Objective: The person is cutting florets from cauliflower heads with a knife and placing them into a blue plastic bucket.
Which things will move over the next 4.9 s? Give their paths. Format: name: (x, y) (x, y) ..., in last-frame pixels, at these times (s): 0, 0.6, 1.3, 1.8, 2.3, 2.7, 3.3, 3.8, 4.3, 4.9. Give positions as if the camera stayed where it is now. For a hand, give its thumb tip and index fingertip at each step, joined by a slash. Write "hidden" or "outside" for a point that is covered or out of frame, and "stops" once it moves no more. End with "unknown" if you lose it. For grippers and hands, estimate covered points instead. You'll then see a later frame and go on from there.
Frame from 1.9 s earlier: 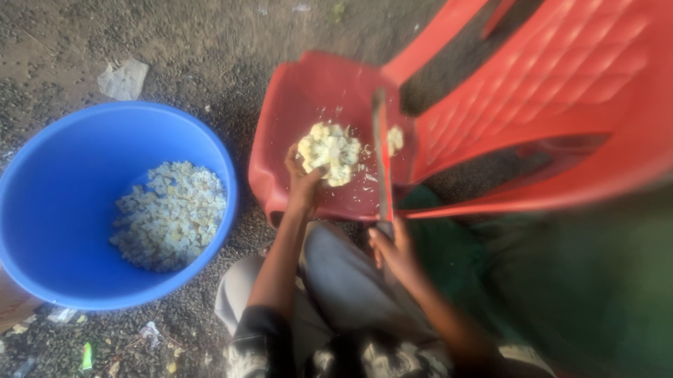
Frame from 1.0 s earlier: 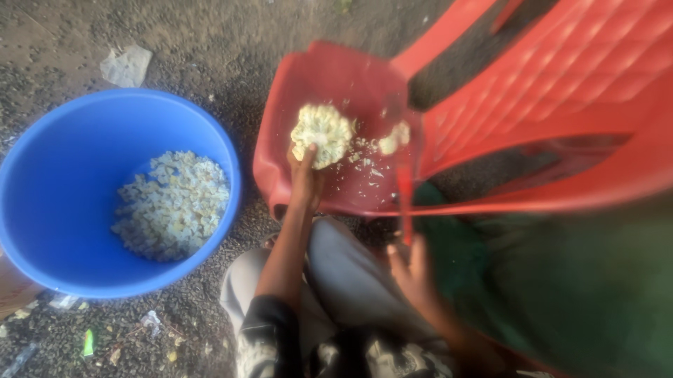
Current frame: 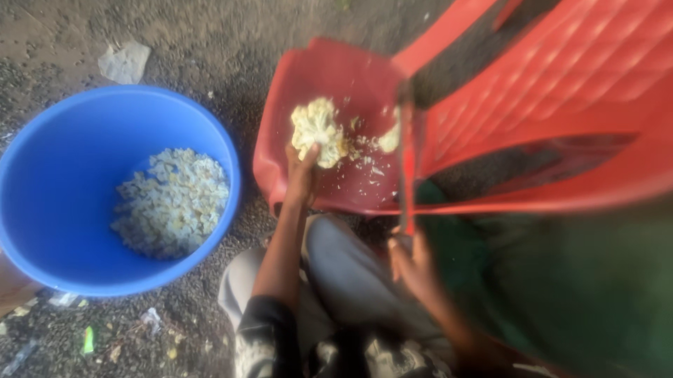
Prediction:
long knife with red and black blade: (408, 178) (380, 206) (425, 192) (404, 189) (393, 197) (402, 180) (369, 203) (387, 191) (387, 198) (389, 174)
cauliflower head: (318, 133) (321, 148) (325, 149) (327, 148) (339, 173) (326, 138) (324, 146) (322, 152) stops
left hand: (317, 147)/(302, 138) (295, 138)/(310, 135) (306, 140)/(315, 138) (315, 146)/(313, 142) (335, 158)/(338, 153) (311, 145)/(305, 134) (323, 150)/(304, 133) (325, 151)/(303, 140) (322, 151)/(306, 145) (318, 151)/(324, 141)
right hand: (393, 245)/(395, 231) (388, 259)/(394, 247) (409, 248)/(415, 234) (398, 248)/(401, 237) (396, 236)/(401, 227) (392, 244)/(395, 231) (379, 258)/(382, 248) (385, 251)/(383, 243) (385, 254)/(387, 244) (385, 243)/(386, 229)

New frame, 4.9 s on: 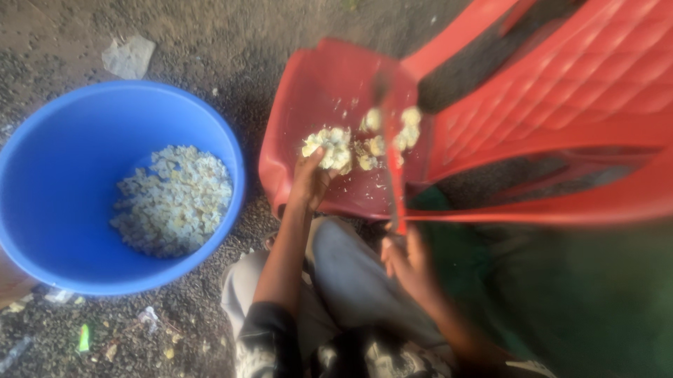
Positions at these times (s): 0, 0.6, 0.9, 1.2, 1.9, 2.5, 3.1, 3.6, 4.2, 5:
long knife with red and black blade: (394, 173) (346, 157) (345, 159) (345, 147) (338, 139) (265, 128) (178, 194) (170, 213) (177, 211) (140, 195)
cauliflower head: (328, 149) (329, 157) (327, 156) (340, 161) (343, 154) (284, 153) (210, 209) (201, 232) (205, 228) (195, 224)
left hand: (322, 148)/(328, 138) (330, 156)/(339, 151) (333, 157)/(343, 153) (340, 159)/(351, 159) (307, 143)/(341, 143) (255, 140)/(271, 128) (172, 198)/(193, 195) (159, 220)/(183, 218) (174, 211)/(192, 209) (161, 226)/(179, 214)
right hand: (389, 244)/(390, 229) (348, 209)/(353, 205) (342, 208)/(346, 205) (341, 199)/(346, 197) (350, 184)/(347, 199) (270, 166)/(289, 164) (203, 227)/(222, 217) (210, 229)/(215, 238) (223, 216)/(226, 243) outside

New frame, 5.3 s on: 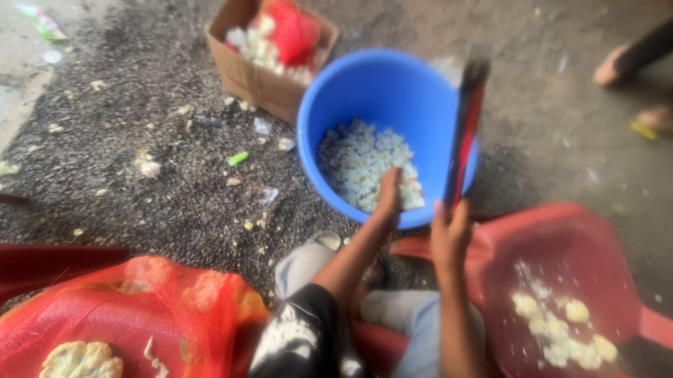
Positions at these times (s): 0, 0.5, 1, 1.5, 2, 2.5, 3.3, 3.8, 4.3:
long knife with red and black blade: (461, 152) (442, 170) (459, 174) (432, 164) (439, 164) (423, 166) (422, 169) (433, 164) (432, 172)
cauliflower head: (408, 192) (392, 196) (414, 196) (422, 201) (417, 202) (424, 195) (427, 199) (434, 196) (422, 201)
left hand: (398, 167)/(409, 175) (391, 176)/(384, 176) (410, 171)/(422, 181) (422, 185)/(433, 193) (414, 183)/(419, 198) (438, 194)/(438, 201) (426, 189)/(433, 201) (438, 189)/(438, 198) (424, 182)/(427, 192)
right hand: (437, 200)/(449, 197) (424, 202)/(425, 204) (444, 205)/(443, 206) (436, 210)/(443, 196) (437, 210)/(443, 199) (426, 216)/(438, 200) (433, 214)/(441, 201) (435, 213)/(448, 196) (427, 212)/(446, 197)

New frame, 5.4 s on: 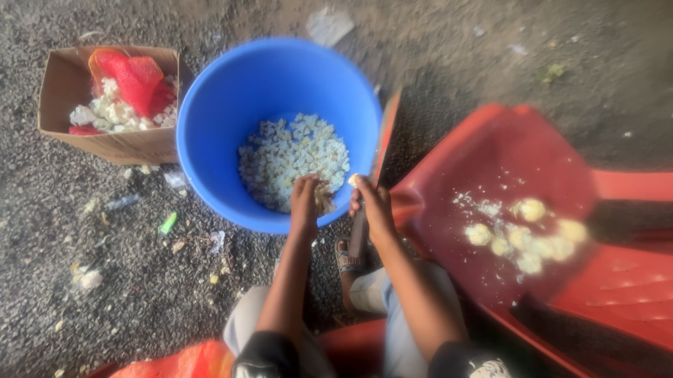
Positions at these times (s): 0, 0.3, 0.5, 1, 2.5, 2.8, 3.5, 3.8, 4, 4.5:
long knife with red and black blade: (376, 173) (344, 150) (324, 159) (304, 181) (298, 181) (298, 177) (298, 183) (312, 176) (338, 160) (333, 164)
cauliflower head: (321, 195) (311, 184) (307, 183) (312, 185) (314, 188) (314, 187) (317, 191) (319, 193) (322, 196) (327, 195)
left hand: (313, 177)/(319, 176) (297, 176)/(301, 166) (286, 168)/(302, 163) (298, 165)/(309, 165) (301, 175)/(310, 176) (304, 173)/(313, 174) (301, 175)/(313, 181) (304, 174)/(319, 186) (318, 180)/(320, 183) (323, 181)/(323, 182)
right hand: (355, 180)/(353, 182) (342, 192)/(346, 183) (336, 200)/(336, 194) (326, 213)/(333, 209) (340, 215)/(334, 186) (333, 214)/(334, 186) (337, 216)/(337, 187) (333, 209)/(336, 188) (336, 200)/(339, 191) (345, 205)/(355, 181)

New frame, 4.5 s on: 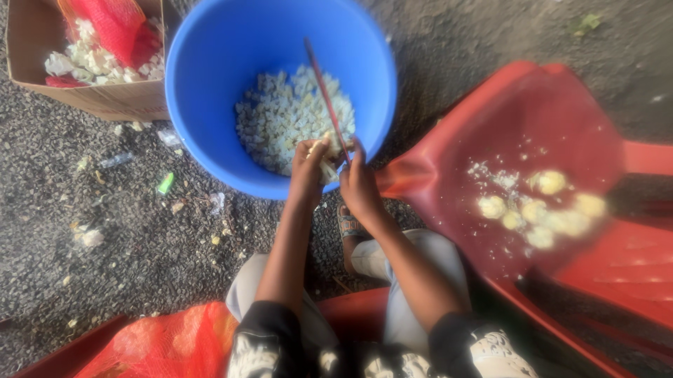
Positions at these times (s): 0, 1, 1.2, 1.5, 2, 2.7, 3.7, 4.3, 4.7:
long knife with red and black blade: (334, 121) (360, 116) (336, 114) (322, 117) (327, 121) (334, 127) (354, 131) (343, 132) (350, 135)
cauliflower head: (328, 155) (324, 150) (325, 152) (328, 155) (331, 163) (330, 162) (330, 164) (329, 170) (318, 159)
left hand: (324, 141)/(323, 141) (309, 143)/(320, 132) (314, 138)/(324, 132) (324, 141)/(332, 135) (333, 147)/(337, 148) (323, 141)/(333, 152) (320, 156)/(330, 142) (330, 145)/(341, 148) (306, 141)/(312, 131)
right hand: (347, 166)/(358, 140) (349, 158)/(358, 141) (345, 164)/(358, 134) (342, 170)/(355, 136) (341, 172)/(355, 138) (347, 169)/(362, 137) (345, 163)/(347, 144) (344, 167)/(335, 176) (340, 158)/(339, 166)

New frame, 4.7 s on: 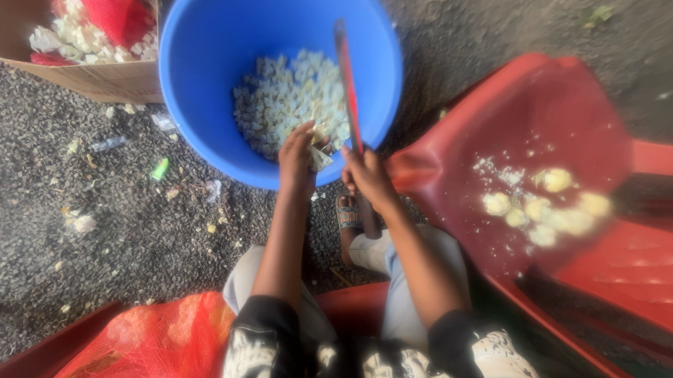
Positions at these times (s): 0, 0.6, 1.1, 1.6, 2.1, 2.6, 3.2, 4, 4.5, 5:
long knife with red and black blade: (354, 126) (357, 113) (361, 126) (347, 116) (372, 119) (346, 122) (316, 125) (304, 125) (311, 125) (437, 95)
cauliflower head: (320, 150) (337, 146) (341, 150) (339, 148) (324, 145) (334, 145) (322, 145) (324, 147) (315, 148) hidden
left hand: (308, 131)/(314, 121) (323, 135)/(333, 134) (336, 140)/(346, 138) (331, 139)/(341, 145) (297, 128)/(327, 132) (328, 134)/(336, 144) (303, 127)/(333, 139) (312, 129)/(335, 141) (300, 123)/(325, 135) (370, 127)/(360, 116)
right hand: (343, 149)/(341, 158) (344, 153)/(352, 133) (353, 156)/(360, 137) (348, 162)/(355, 139) (351, 153)/(359, 130) (340, 168)/(350, 132) (334, 171)/(346, 134) (339, 176)/(349, 136) (348, 162)/(353, 128) (438, 149)/(455, 129)

